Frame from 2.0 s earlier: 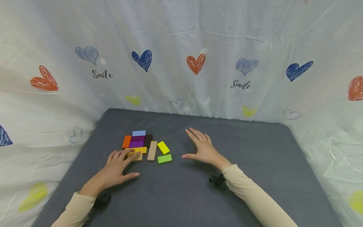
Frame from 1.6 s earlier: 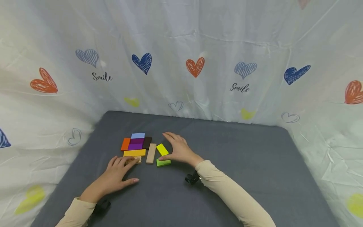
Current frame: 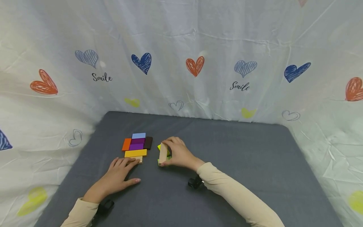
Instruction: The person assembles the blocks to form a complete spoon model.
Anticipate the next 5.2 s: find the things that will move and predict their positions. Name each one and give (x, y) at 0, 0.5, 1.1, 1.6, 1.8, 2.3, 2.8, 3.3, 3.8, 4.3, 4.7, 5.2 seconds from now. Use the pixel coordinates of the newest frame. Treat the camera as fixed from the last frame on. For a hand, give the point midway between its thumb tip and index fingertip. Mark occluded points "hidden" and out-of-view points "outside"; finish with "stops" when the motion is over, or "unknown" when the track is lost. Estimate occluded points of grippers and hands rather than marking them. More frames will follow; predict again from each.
long plain wooden block: (163, 154) (198, 158) (210, 160) stops
short striped wooden block: (136, 160) (136, 160) (136, 160) (136, 160) (136, 160) (136, 160) (135, 160) (135, 160) (136, 158) (151, 146) (175, 137) (199, 140)
left hand: (139, 170) (139, 170) (139, 170) (139, 170) (139, 170) (132, 164) (127, 162) (128, 163) (129, 160) (144, 148) (169, 139) (193, 140)
right hand: (160, 154) (195, 159) (207, 161) stops

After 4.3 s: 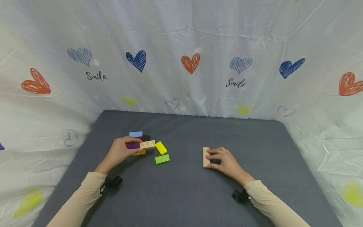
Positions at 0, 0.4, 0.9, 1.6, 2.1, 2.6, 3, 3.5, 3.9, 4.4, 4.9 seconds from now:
short striped wooden block: (147, 145) (172, 136) (196, 138) (205, 144) stops
left hand: (141, 147) (165, 137) (190, 137) (200, 144) (200, 146) (199, 146) (198, 144) (175, 135) (136, 141) (124, 153) (124, 154)

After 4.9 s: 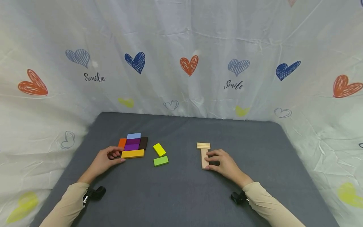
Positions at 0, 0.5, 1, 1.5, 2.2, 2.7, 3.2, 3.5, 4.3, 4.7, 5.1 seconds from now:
long golden-yellow block: (133, 154) (133, 154) (132, 154) (140, 146) (174, 134) (199, 137) (203, 138) stops
left hand: (122, 156) (122, 156) (121, 156) (130, 148) (165, 134) (190, 136) (195, 138) stops

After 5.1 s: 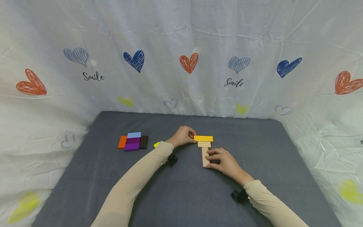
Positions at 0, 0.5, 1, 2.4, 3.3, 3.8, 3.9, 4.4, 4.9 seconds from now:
orange block: (123, 142) (123, 142) (123, 142) (123, 142) (123, 142) (122, 142) (123, 142) (121, 139) (146, 126)
left hand: (195, 139) (195, 139) (194, 138) (135, 134) (120, 141) (120, 142) (120, 142) (118, 139) (143, 126)

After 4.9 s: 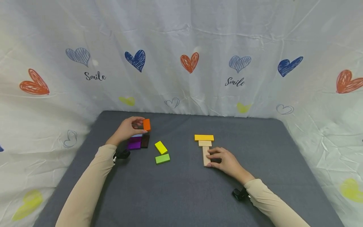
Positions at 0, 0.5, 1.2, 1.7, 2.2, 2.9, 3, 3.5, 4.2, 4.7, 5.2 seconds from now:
orange block: (147, 125) (177, 120) (194, 128) stops
left hand: (144, 126) (174, 121) (192, 128) (192, 130) (193, 130) (188, 129) (184, 128) (155, 125) (128, 140) stops

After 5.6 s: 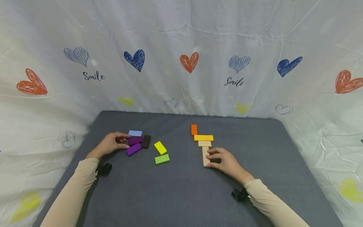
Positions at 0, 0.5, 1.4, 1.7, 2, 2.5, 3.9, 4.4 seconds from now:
dark purple block: (136, 141) (136, 140) (158, 130) (176, 128) (192, 127) (203, 130) stops
left hand: (128, 142) (129, 142) (152, 131) (170, 128) (186, 128) (199, 129) stops

